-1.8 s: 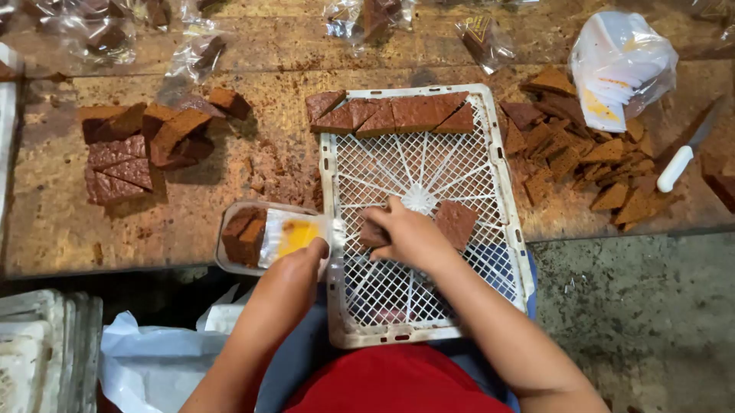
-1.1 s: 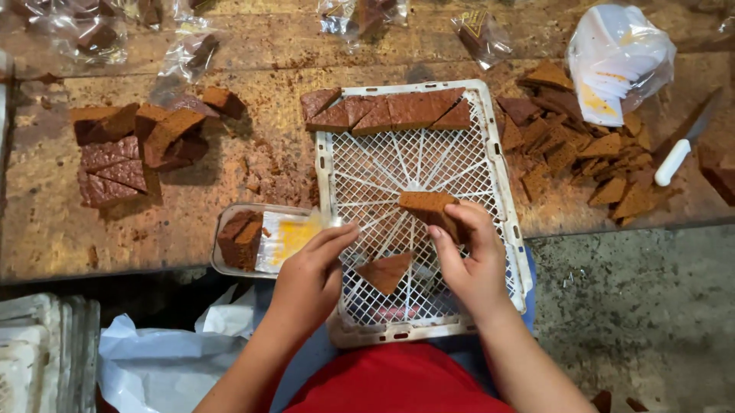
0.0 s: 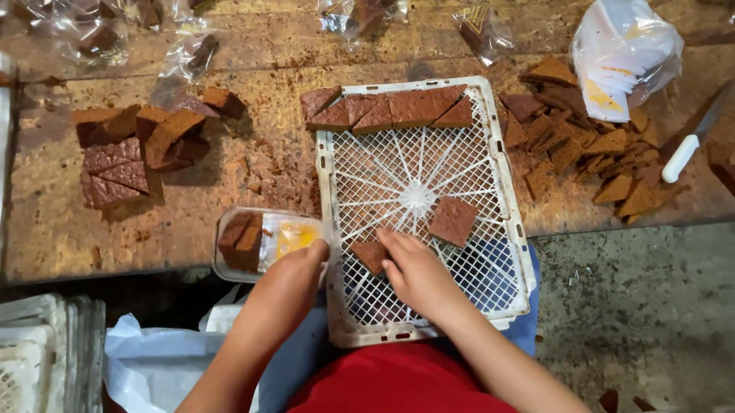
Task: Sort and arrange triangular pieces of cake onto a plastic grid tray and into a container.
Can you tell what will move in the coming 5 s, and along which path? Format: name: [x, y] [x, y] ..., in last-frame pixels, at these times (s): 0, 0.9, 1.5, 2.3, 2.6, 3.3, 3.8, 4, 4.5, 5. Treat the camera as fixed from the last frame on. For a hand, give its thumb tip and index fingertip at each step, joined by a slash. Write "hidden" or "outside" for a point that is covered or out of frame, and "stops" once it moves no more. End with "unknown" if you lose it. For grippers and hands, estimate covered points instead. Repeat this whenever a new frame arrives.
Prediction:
triangular cake piece: [369, 255] [405, 251] [286, 206] hidden hidden hidden hidden hidden hidden hidden
triangular cake piece: [446, 226] [446, 226] [445, 220] [442, 221] [373, 262] hidden hidden hidden hidden hidden
triangular cake piece: [459, 215] [459, 215] [459, 215] [459, 215] [459, 215] [448, 209] [375, 239] [366, 254] hidden hidden
triangular cake piece: [441, 99] [441, 99] [441, 99] [441, 99] [441, 99] [441, 99] [441, 99] [441, 99] [441, 99] [392, 154]
left hand: [317, 274]/[318, 266] [341, 251]/[354, 233] [248, 200]/[263, 176] [309, 262]/[307, 252] [352, 273]/[368, 231] [312, 272]/[320, 263] [322, 253]/[334, 230] [348, 267]/[373, 228] [159, 152]/[41, 122] [305, 243]/[301, 238]
right hand: [386, 266]/[377, 232] [399, 269]/[395, 242] [423, 247]/[421, 227] [445, 234]/[467, 215] [382, 281]/[369, 249] [426, 230]/[447, 192] [399, 265]/[396, 251] [365, 277]/[379, 260] [404, 187]/[408, 158] [391, 178]/[393, 139]

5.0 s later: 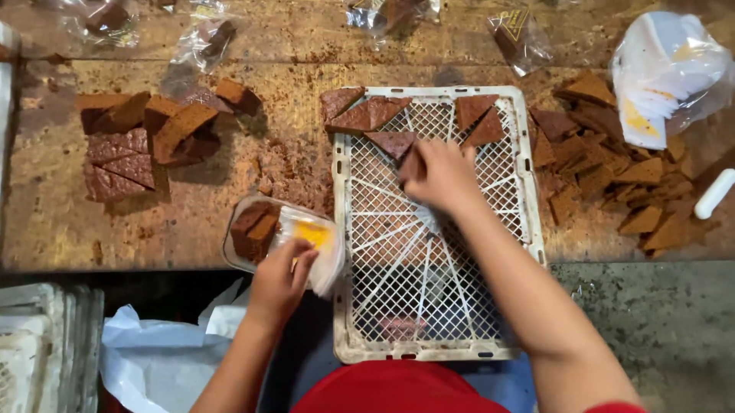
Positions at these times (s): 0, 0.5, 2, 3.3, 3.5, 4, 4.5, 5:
triangular cake piece: [413, 166] [456, 233] hidden hidden hidden hidden hidden hidden
triangular cake piece: [437, 122] [437, 122] [353, 259] hidden hidden hidden hidden hidden
triangular cake piece: [392, 143] [392, 143] [392, 143] [358, 227] [385, 242] [382, 276] hidden hidden
triangular cake piece: [486, 130] [486, 130] [486, 130] [486, 130] [486, 130] [486, 130] [471, 136] [412, 215]
triangular cake piece: [472, 109] [472, 109] [472, 109] [472, 109] [472, 109] [472, 109] [468, 107] [431, 183]
left hand: [316, 254]/[312, 248] [312, 271]/[318, 261] [333, 270]/[350, 229] [312, 250]/[325, 227] [336, 248]/[331, 240] [366, 288]/[391, 246] [43, 151]/outside [328, 272]/[327, 263]
right hand: [410, 190]/[415, 149] [462, 244]/[481, 231] [388, 290]/[356, 261] [370, 247]/[371, 223] [396, 260]/[403, 238] [387, 287]/[366, 266] [463, 160]/[451, 105] [418, 209]/[408, 165]

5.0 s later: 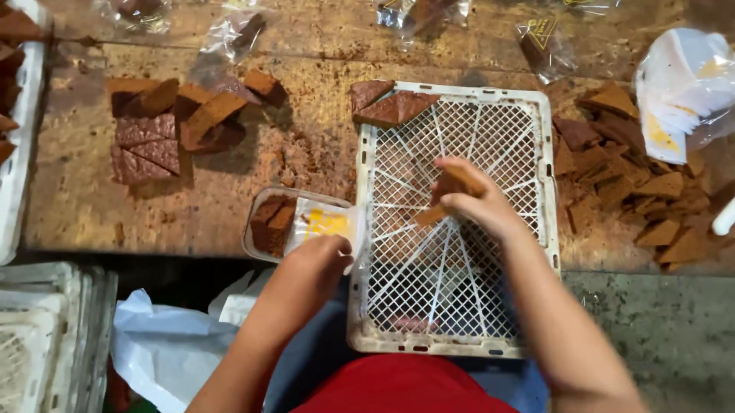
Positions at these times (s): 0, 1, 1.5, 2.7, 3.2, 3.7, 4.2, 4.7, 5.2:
triangular cake piece: [434, 211] [375, 277] [392, 260] hidden hidden hidden hidden hidden hidden
triangular cake piece: [413, 103] [413, 103] [413, 103] [357, 158] [492, 252] [453, 291] [407, 117] hidden hidden
triangular cake piece: [381, 112] [381, 112] [381, 112] [353, 169] [465, 270] [496, 288] [493, 287] [489, 286] [425, 294]
left hand: [350, 262]/[351, 253] [353, 252]/[353, 246] [370, 270]/[391, 235] [354, 266]/[347, 255] [347, 263]/[339, 267] [408, 290]/[433, 244] [350, 261]/[350, 238] [341, 262]/[353, 245] [398, 293]/[421, 251]
right hand: [443, 205]/[435, 161] [411, 249]/[408, 222] [412, 276]/[402, 257] [364, 176]/[346, 129] [475, 255]/[490, 242] [450, 302]/[431, 264] [472, 282]/[474, 225] [474, 298]/[480, 252] [433, 310]/[417, 303]

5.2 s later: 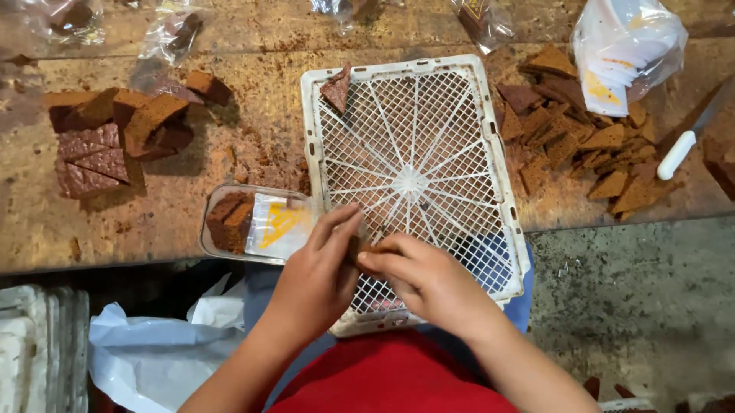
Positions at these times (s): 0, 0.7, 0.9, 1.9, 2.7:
triangular cake piece: [336, 88] [328, 90] [329, 87] [471, 249] [431, 296]
left hand: [350, 263]/[363, 215] [297, 243]/[301, 243] [283, 257]/[289, 251] [406, 340]/[451, 325] [416, 347]/[450, 324]
right hand: [384, 272]/[367, 267] [323, 116]/[318, 78] [339, 97]/[329, 72] [441, 262]/[412, 251] [446, 309]/[411, 280]

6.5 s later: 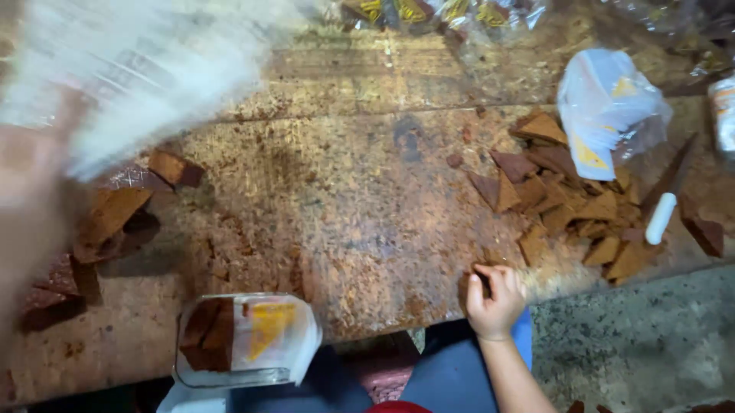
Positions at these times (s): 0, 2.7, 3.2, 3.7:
white plastic grid tray: [149, 63] [449, 254] stops
left hand: [80, 176]/[66, 98] outside outside outside

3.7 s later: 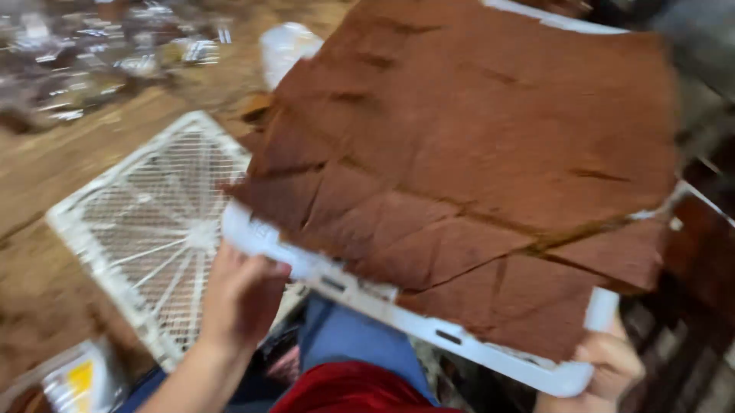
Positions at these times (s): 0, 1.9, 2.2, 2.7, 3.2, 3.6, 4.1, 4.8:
white tray with scored cake slab: [465, 184] [216, 239] stops
triangular cake piece: hidden [205, 121] [205, 121] [242, 119] [224, 282] [224, 274] stops
triangular cake piece: hidden [224, 123] [224, 123] [251, 113] [207, 261] [202, 248] stops
left hand: [276, 264]/[268, 225] outside outside outside [115, 360]/[121, 357] [78, 388]/[89, 380] [111, 355]/[105, 344] [110, 345]/[107, 333]
right hand: [538, 331]/[554, 338] [385, 331]/[382, 323] [286, 294]/[286, 291] [237, 117]/[243, 100] [219, 256]/[219, 242] [229, 223]/[227, 202] [223, 138]/[225, 124] [243, 144]/[246, 136]

